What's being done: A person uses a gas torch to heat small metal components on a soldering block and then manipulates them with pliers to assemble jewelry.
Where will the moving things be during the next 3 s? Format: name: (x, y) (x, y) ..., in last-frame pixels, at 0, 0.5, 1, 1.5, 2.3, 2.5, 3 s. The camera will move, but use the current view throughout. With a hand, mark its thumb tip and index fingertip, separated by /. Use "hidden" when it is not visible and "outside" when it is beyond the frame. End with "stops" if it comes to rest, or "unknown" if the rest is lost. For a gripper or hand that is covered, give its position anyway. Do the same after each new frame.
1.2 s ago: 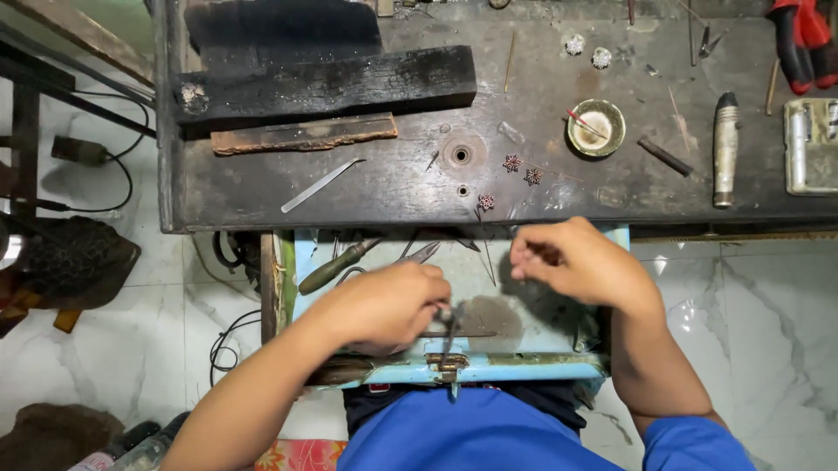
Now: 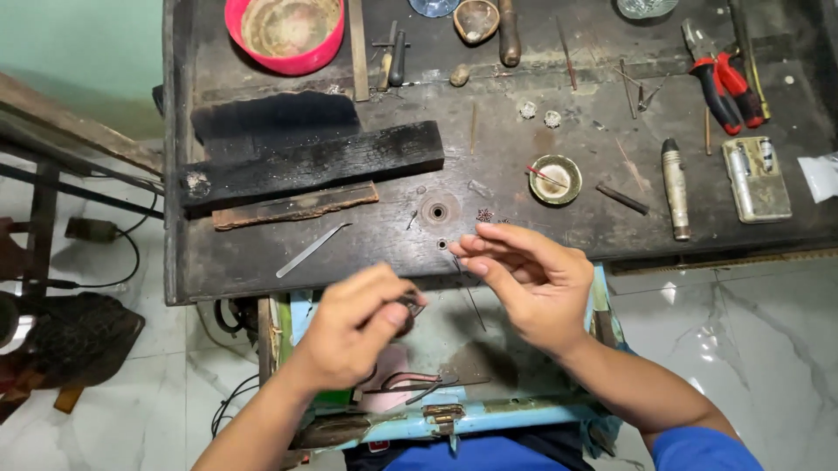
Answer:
small dark metal pliers: (407, 306) (438, 297) (434, 295) (432, 305) (435, 312) (436, 313) (441, 316)
small metal jewelry piece: hidden (449, 289) (443, 286) (442, 295) (446, 304) stops
left hand: (402, 310)/(419, 306) (438, 307)/(460, 299) (442, 299)/(452, 305) (437, 307)/(442, 322) (438, 311)/(435, 332) (439, 314)/(436, 334) (438, 323)/(449, 329)
right hand: (470, 262)/(476, 234) (464, 282)/(467, 270) (449, 283)/(455, 269) (452, 300)/(456, 279) (457, 306)/(457, 300) (457, 306)/(458, 301) (466, 308)/(463, 297)

